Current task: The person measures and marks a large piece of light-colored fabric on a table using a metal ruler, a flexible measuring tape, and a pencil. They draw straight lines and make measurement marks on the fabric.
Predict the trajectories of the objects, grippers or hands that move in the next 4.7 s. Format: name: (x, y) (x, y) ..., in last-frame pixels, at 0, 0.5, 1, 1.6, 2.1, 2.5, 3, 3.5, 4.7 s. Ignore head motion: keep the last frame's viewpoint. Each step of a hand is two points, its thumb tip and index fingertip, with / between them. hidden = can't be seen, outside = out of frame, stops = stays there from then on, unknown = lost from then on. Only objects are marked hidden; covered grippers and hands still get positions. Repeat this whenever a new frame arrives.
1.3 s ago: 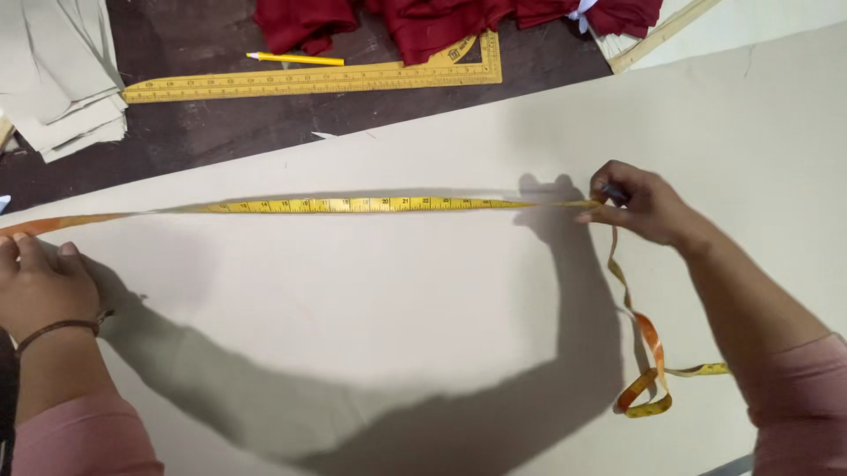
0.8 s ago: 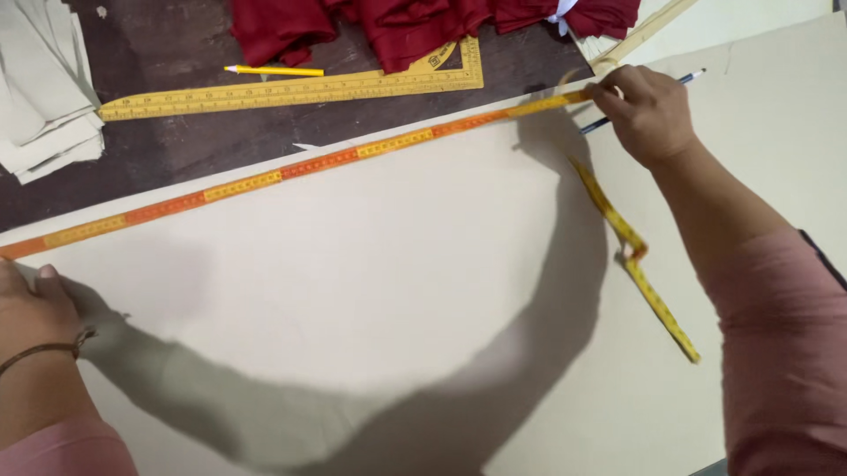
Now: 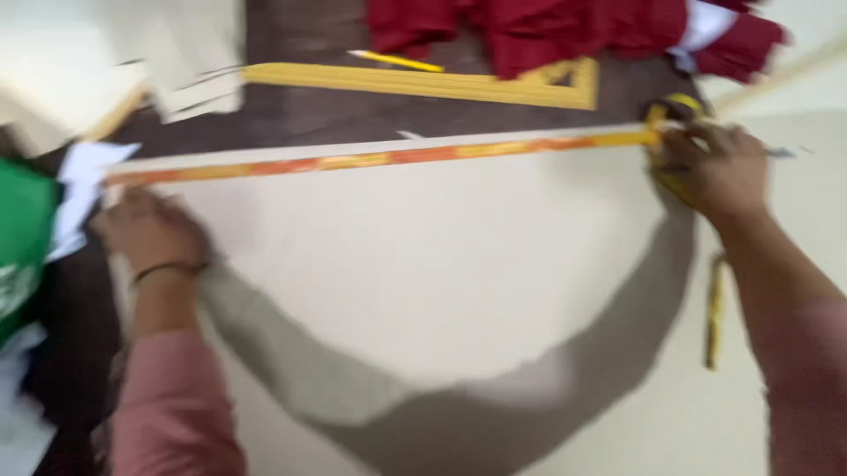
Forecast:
yellow and orange measuring tape: (503, 148) (529, 156) (529, 153) (523, 150) (529, 150) (531, 149) (529, 149) (561, 208) (725, 74)
dark blue pencil: (725, 160) (724, 185) (742, 168) (743, 161) (784, 144) (691, 167) (693, 165) (685, 202) (674, 334)
left hand: (175, 207)/(146, 189) (202, 191)/(177, 170) (248, 148)/(250, 130) (599, 180)/(621, 148) (600, 184)/(618, 149) (605, 190)/(623, 152) (605, 189)/(622, 153) (640, 258)/(666, 236) (453, 390)/(456, 361)
right hand: (666, 164)/(667, 139) (698, 173)/(698, 148) (709, 174)/(681, 147) (702, 167)/(683, 139) (832, 127)/(757, 122) (677, 154)/(674, 154) (680, 152)/(677, 151) (669, 216)/(672, 206) (670, 381)/(661, 366)

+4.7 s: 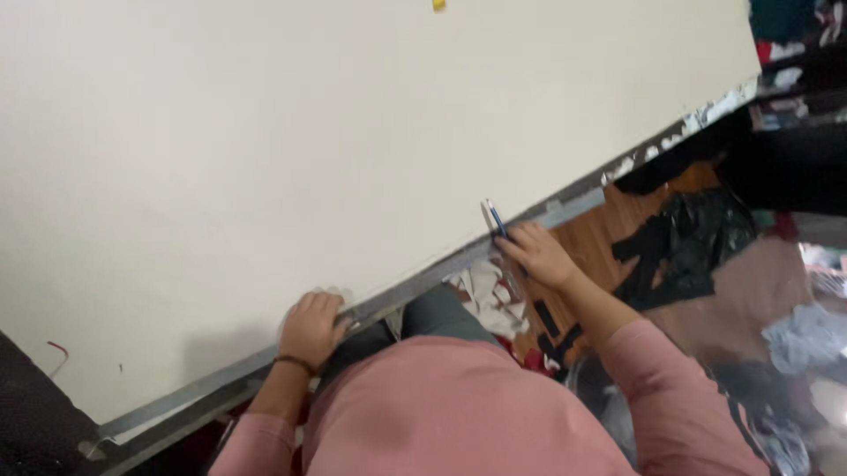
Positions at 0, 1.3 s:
dark blue pencil: (500, 226) outside
long metal ruler: (377, 305) (471, 328)
left hand: (351, 340)/(344, 316) (499, 398)/(488, 359)
right hand: (508, 264)/(500, 256) outside

